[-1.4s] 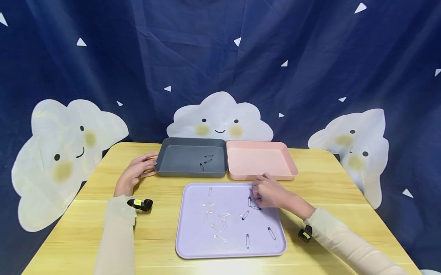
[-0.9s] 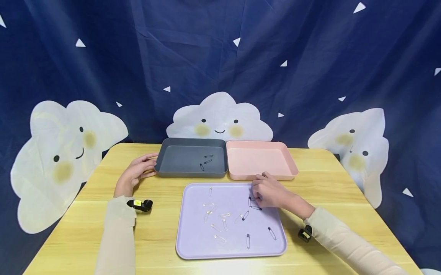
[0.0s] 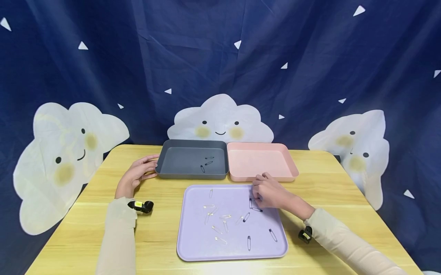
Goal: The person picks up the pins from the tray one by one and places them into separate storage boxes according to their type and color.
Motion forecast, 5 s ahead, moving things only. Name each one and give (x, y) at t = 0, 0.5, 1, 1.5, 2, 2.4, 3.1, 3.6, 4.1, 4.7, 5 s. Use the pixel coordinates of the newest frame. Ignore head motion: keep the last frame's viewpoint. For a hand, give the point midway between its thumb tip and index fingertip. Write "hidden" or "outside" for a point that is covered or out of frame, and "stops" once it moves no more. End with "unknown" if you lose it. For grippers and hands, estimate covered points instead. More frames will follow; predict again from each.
black safety pin: (256, 199) (255, 199) (253, 193) (242, 173) (234, 164) (229, 161) (223, 161) (220, 162) (217, 162) (215, 165) (215, 166)
right hand: (258, 201) (257, 200) (255, 193) (243, 173) (233, 165) (229, 162) (224, 163) (221, 163) (220, 163) (218, 166) (218, 166)

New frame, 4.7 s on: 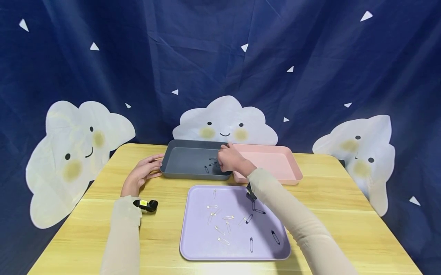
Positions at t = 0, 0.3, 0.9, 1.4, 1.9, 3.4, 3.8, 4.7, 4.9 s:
right hand: (223, 167) (222, 167) (224, 165) (235, 170) (248, 193) (262, 213) stops

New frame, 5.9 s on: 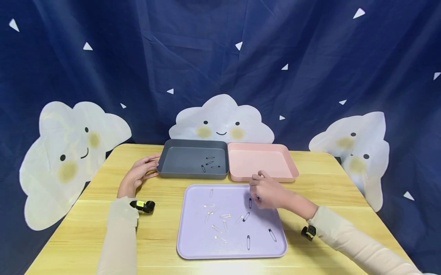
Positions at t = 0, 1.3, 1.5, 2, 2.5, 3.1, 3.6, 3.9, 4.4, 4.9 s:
black safety pin: (255, 199) (239, 172) (237, 168) (234, 161) (228, 157) (222, 156) (213, 153) (208, 153) (204, 156) (201, 159)
right hand: (256, 201) (239, 172) (238, 168) (234, 162) (229, 157) (224, 156) (213, 153) (207, 153) (204, 156) (203, 160)

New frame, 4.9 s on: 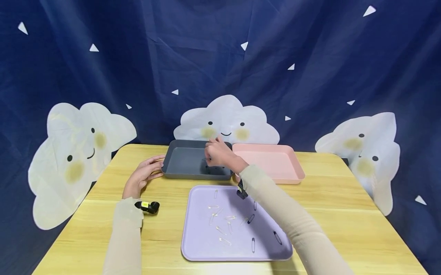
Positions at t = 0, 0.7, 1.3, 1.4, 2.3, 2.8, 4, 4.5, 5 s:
black safety pin: (206, 160) (202, 162) (200, 166) stops
right hand: (207, 161) (203, 162) (203, 165) (203, 165) (200, 164) (212, 163) (251, 198) (255, 204) (256, 205)

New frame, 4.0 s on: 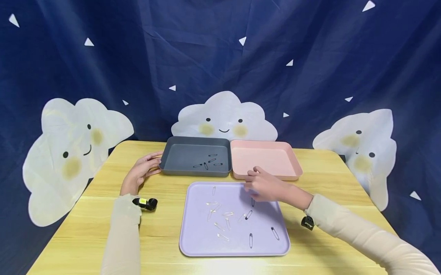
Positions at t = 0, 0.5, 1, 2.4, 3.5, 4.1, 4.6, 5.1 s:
black safety pin: (253, 202) (253, 202) (253, 202) (252, 201) (252, 201) (252, 201) (249, 192) (241, 172)
right hand: (249, 195) (252, 201) (254, 201) (255, 201) (255, 202) (255, 201) (251, 193) (240, 174)

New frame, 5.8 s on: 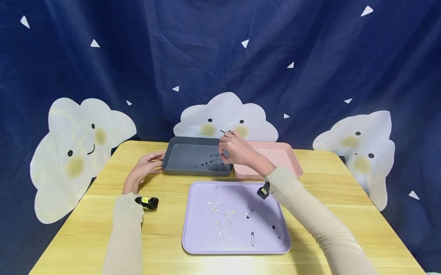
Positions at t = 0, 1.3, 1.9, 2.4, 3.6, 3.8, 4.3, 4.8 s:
black safety pin: (223, 154) (207, 151) (206, 156) (206, 158) stops
right hand: (222, 156) (206, 149) (205, 154) (205, 156) (222, 157) (228, 163) (241, 190) (250, 209)

